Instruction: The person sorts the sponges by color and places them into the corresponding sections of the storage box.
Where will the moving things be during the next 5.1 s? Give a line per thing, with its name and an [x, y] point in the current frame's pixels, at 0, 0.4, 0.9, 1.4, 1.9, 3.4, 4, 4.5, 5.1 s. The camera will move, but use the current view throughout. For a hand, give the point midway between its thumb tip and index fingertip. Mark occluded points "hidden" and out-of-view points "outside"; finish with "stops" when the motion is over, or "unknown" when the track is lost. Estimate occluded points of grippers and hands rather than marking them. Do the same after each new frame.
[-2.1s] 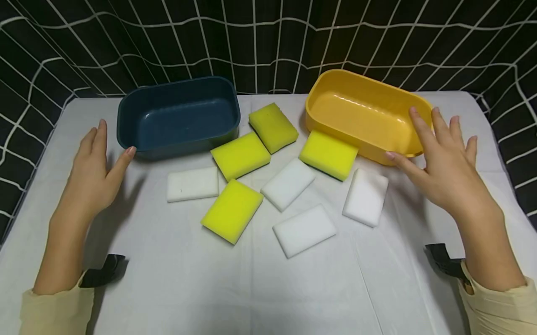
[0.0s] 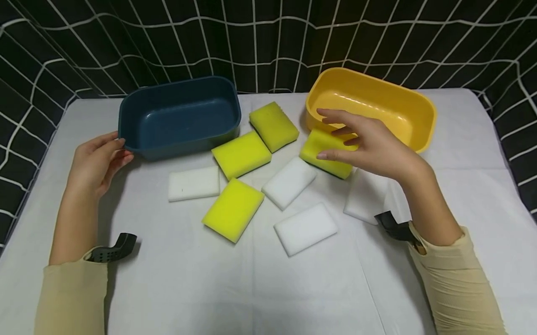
white sponge: [289, 183] [289, 183] [289, 183] [289, 183] [289, 183] [288, 166] [280, 154] [270, 143] [254, 127]
right hand: [326, 139] [314, 153] [307, 167] [305, 173] [306, 176] [307, 165] [299, 157] [291, 147] [277, 134]

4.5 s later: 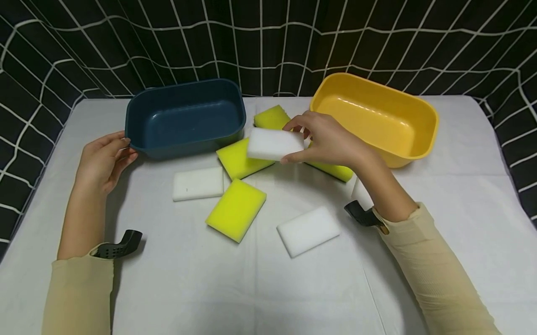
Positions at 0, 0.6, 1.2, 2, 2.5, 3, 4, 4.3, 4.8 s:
white sponge: [275, 145] [259, 130] [235, 114] [213, 103] [202, 101] [208, 121] stops
right hand: [295, 150] [281, 136] [260, 121] [240, 110] [232, 108] [232, 112] [223, 140] [222, 152] [221, 170]

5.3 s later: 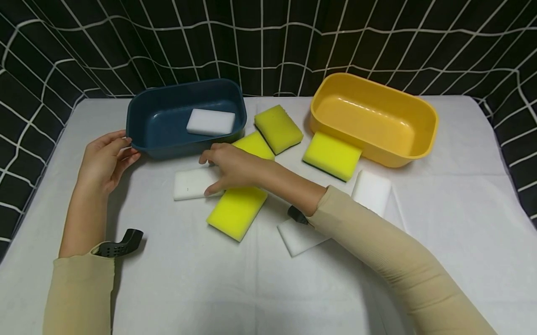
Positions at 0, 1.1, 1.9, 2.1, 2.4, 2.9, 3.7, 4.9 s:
white sponge: [197, 183] [191, 180] [181, 162] [179, 156] [177, 146] [175, 125] [162, 110] [174, 128]
right hand: [221, 178] [217, 179] [211, 165] [209, 160] [207, 150] [206, 132] [194, 120] [218, 128]

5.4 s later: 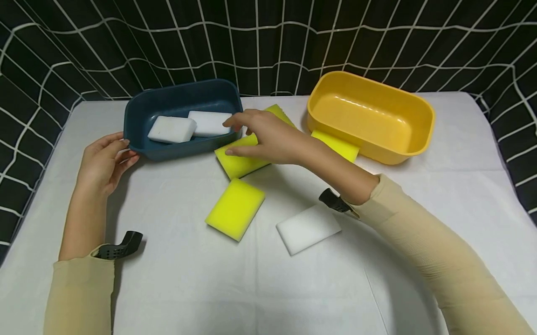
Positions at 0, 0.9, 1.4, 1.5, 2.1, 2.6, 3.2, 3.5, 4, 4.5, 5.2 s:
white sponge: [309, 229] [309, 229] [309, 229] [309, 229] [306, 229] [304, 219] [298, 201] [294, 191] [276, 171] [253, 146] [225, 113]
right hand: [242, 142] [291, 178] [306, 202] [308, 207] [313, 223] [312, 213] [306, 197] [303, 188] [287, 171] [267, 149] [243, 119]

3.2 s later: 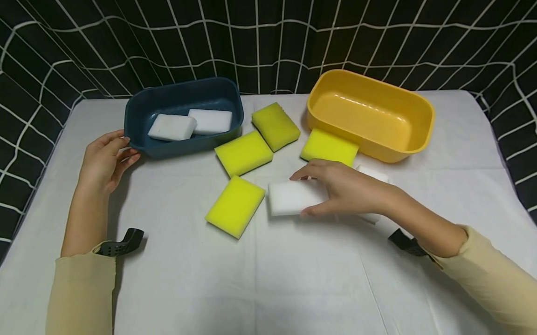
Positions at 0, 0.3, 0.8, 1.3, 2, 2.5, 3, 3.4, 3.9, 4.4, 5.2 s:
white sponge: [297, 198] [294, 188] [276, 168] [253, 144] [225, 112] [211, 96] [202, 92] [210, 109] stops
right hand: [306, 195] [303, 186] [287, 169] [267, 147] [243, 117] [232, 103] [225, 100] [229, 99] [240, 103] [259, 119] [305, 147]

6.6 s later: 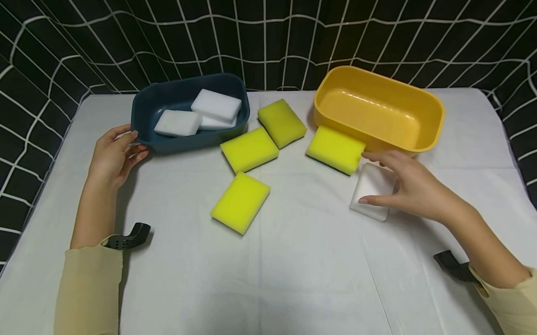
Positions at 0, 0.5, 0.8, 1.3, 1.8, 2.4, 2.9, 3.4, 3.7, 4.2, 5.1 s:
white sponge: [373, 192] [373, 192] [373, 190] [374, 190] [377, 186] [369, 173] [349, 158] [315, 136] [294, 123] [263, 109] [230, 98]
right hand: [365, 179] [370, 184] [371, 186] [372, 187] [375, 184] [369, 174] [350, 159] [319, 138] [300, 125] [273, 111] [242, 100]

